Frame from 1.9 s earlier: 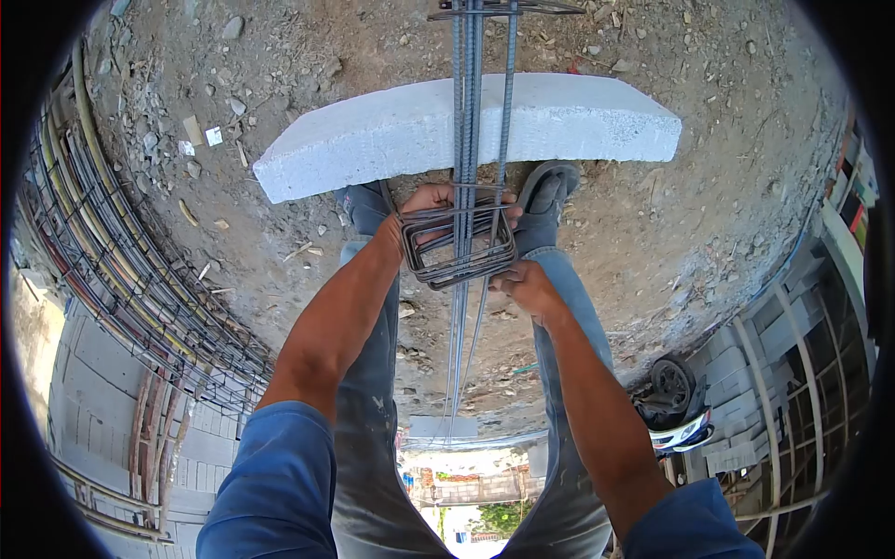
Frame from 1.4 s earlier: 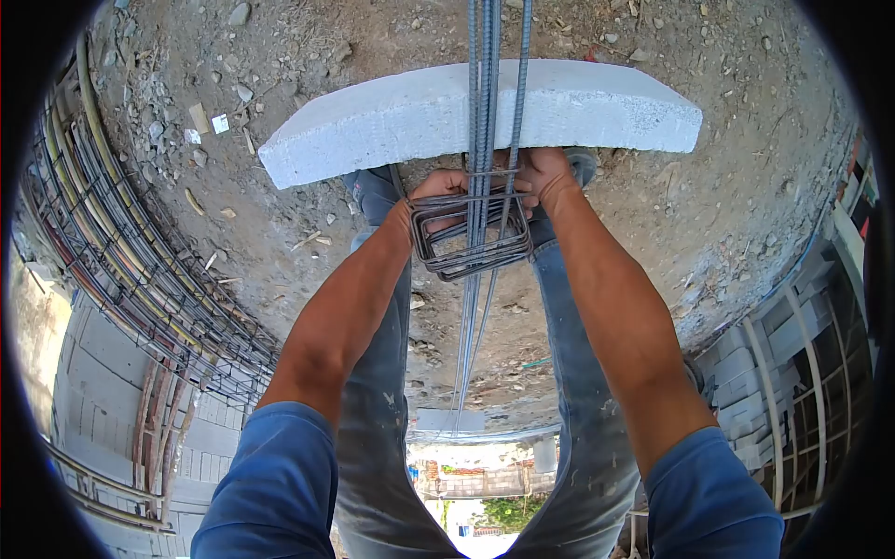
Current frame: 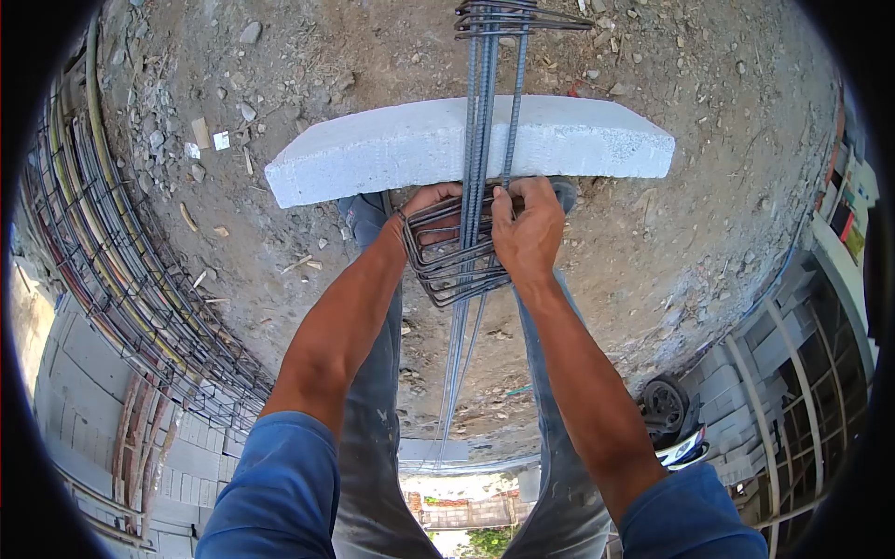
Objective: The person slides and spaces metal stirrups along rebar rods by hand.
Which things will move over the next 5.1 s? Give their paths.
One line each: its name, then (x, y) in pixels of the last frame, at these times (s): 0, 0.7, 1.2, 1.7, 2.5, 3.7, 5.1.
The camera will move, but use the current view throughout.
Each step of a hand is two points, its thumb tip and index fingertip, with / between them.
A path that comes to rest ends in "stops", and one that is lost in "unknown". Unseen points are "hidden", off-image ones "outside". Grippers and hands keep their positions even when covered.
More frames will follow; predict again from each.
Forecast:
left hand: (461, 187)/(475, 193) (454, 189)/(467, 194) (390, 206)/(399, 212) outside/(410, 8) outside/(502, 10) outside/(485, 5) (480, 7)/outside
right hand: (503, 189)/(510, 190) (517, 198)/(512, 203) (533, 191)/(530, 198) (592, 42)/(598, 10) (578, 23)/(575, 4) (522, 24)/outside (574, 59)/(573, 42)

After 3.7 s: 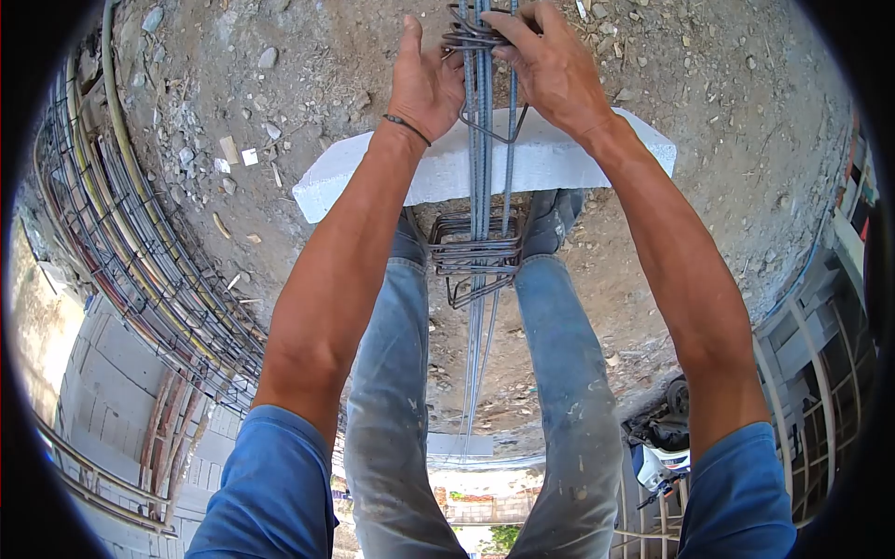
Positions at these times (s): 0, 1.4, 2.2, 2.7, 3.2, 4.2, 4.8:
small bundle of metal stirrups: (482, 39) (506, 56) (488, 61) (474, 46) (485, 48) (509, 63) (496, 62)
left hand: (409, 20)/(479, 31) (469, 40)/(444, 29) (496, 58)/(441, 31) (473, 47)/(451, 27) (486, 48)/(451, 21) (465, 45)/(426, 25) (467, 35)/(460, 25)
right hand: (508, 54)/(490, 20) (563, 81)/(559, 66) (530, 74)/(527, 50) (515, 70)/(513, 50) (526, 72)/(525, 43) (558, 17)/(534, 43) (508, 30)/(513, 44)

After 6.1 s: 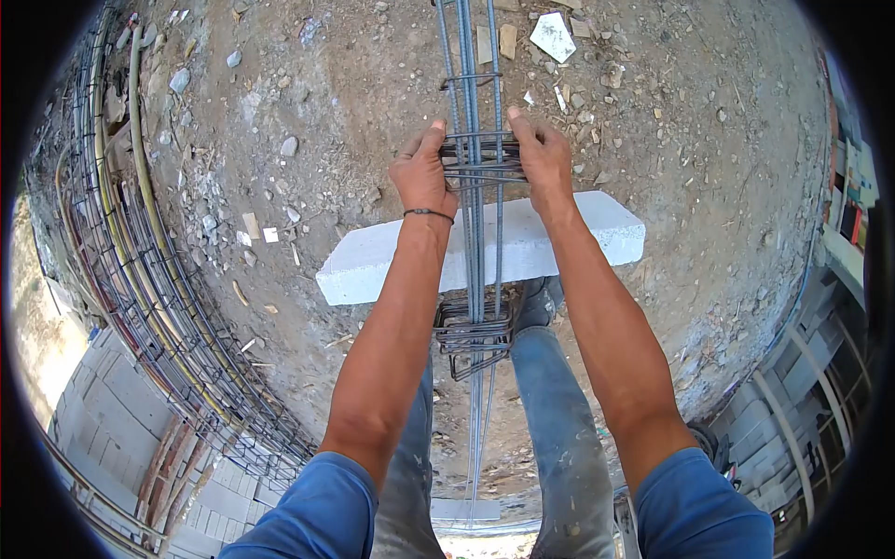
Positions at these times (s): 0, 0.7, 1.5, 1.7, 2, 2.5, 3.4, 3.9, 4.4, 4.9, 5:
large bundle of metal stirrups: (474, 333) (474, 333) (474, 333) (474, 333) (474, 333) (474, 333) (474, 333) (488, 341) (486, 360) (485, 391) (485, 389)
small bundle of metal stirrups: (482, 158) (484, 147) (491, 145) (491, 147) (493, 146) (489, 148) (488, 138) stops
single metal stirrup: (471, 81) (471, 81) (484, 83) (478, 110) (474, 99) (475, 102) (473, 111) stops
left hand: (426, 122)/(440, 123) (461, 130)/(439, 128) (451, 118)/(440, 124) (453, 115)/(436, 103) (457, 119)/(451, 121) (483, 173)/(455, 130) (445, 226)/(403, 192) (467, 328)/(441, 298) (480, 357)/(461, 332) (479, 395)/(458, 364) (479, 393)/(454, 360)
right hand: (520, 110)/(512, 129) (519, 109)/(533, 113) (541, 97)/(531, 89) (536, 106)/(518, 96) (536, 155)/(546, 116) (500, 215)/(526, 178) (527, 232)/(555, 202) (514, 332)/(534, 307) (496, 357)/(518, 334) (494, 397)/(512, 375) (496, 395)/(517, 372)

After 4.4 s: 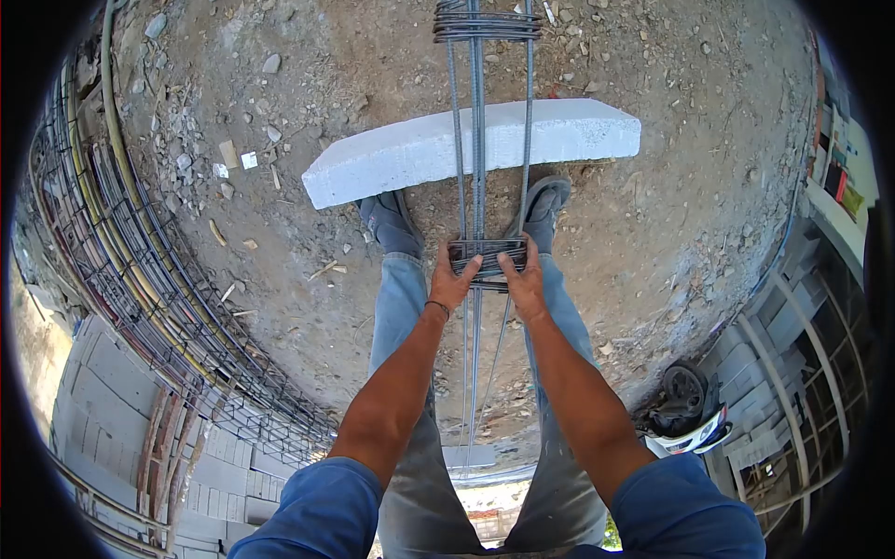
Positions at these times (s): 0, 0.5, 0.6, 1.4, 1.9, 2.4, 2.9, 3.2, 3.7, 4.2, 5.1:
large bundle of metal stirrups: (487, 261) (484, 306) (483, 302) stops
small bundle of metal stirrups: (487, 25) (487, 25) (487, 25) (486, 38) (484, 83) (498, 111) (488, 110) (490, 112) (494, 132) (502, 196) (484, 238)
long rebar rods: (480, 182) (480, 182) (480, 182) (480, 182) (480, 182) (480, 182) (480, 182) (480, 182) (472, 207) (468, 236) (475, 189)
single metal stirrup: outside outside outside (486, 0) (484, 15) stops
left hand: (480, 258)/(457, 234) (478, 309)/(453, 277) (478, 307)/(448, 274) outside/(444, 10) (459, 41)/(448, 44) (468, 100)/(451, 88) (465, 90)/(440, 80) (438, 121)/(401, 100) (492, 212)/(495, 201) (487, 239)/(497, 215) (489, 251)/(481, 222)
right hand: (498, 254)/(518, 233) (494, 309)/(511, 286) (496, 307)/(516, 282) outside (500, 59)/(518, 51) (516, 104)/(532, 78) (512, 119)/(511, 96) (507, 134)/(500, 126) (502, 159)/(506, 150) (499, 221)/(505, 212) (494, 270)/(496, 258)

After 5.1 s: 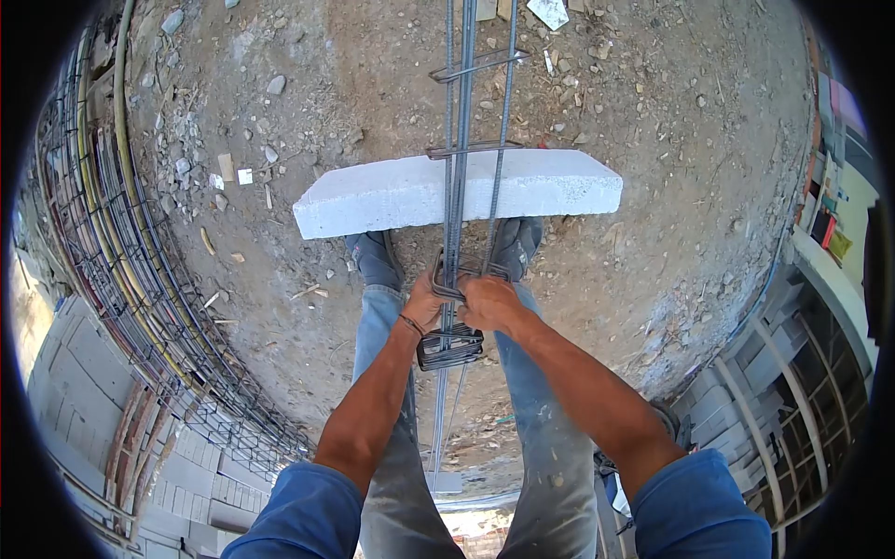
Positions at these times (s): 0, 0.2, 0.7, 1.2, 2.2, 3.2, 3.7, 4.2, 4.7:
long rebar rods: (454, 238) (454, 238) (454, 238) (454, 238) (454, 238) (433, 386) (427, 369) (420, 365) (427, 358)
single metal stirrup: (475, 148) (475, 148) (472, 146) (456, 176) stops
left hand: (463, 296)/(458, 267) (448, 303)/(444, 276) (446, 127)/(415, 109) (427, 193)/(382, 158) (362, 426)/(367, 405) (385, 415)/(390, 406) (458, 408)/(460, 403) (463, 406)/(462, 406) (454, 407)/(463, 408)
right hand: (466, 314)/(469, 303) (475, 312)/(471, 294) (498, 141)/(519, 128) (521, 209)/(552, 180) (452, 370)/(466, 381) (444, 422)/(446, 425) (443, 414)/(443, 412) (434, 412)/(435, 412) (424, 416)/(422, 413)

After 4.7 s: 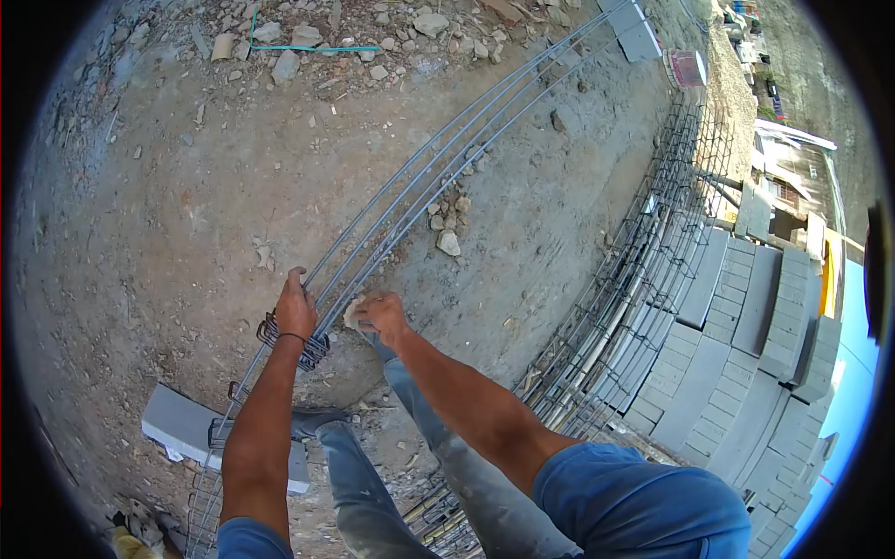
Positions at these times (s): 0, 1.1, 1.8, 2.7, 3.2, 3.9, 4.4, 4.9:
long rebar rods: (343, 273) (463, 128) (569, 47) (594, 48) (583, 46) (402, 196) stops
left hand: (309, 293)/(304, 270) (509, 116)/(477, 110) (577, 54)/(554, 56) (598, 32)/(574, 35) (601, 32)/(582, 38) (615, 69)/(595, 68) (606, 205)/(595, 204) (617, 302)/(609, 290)
right hand: (362, 298)/(363, 300) (614, 220)/(609, 228) (637, 1)/(637, 6) (634, 10)/(641, 15) (623, 3)/outside (611, 17)/(602, 7) (612, 118)/(605, 113) (548, 156)/(539, 151)

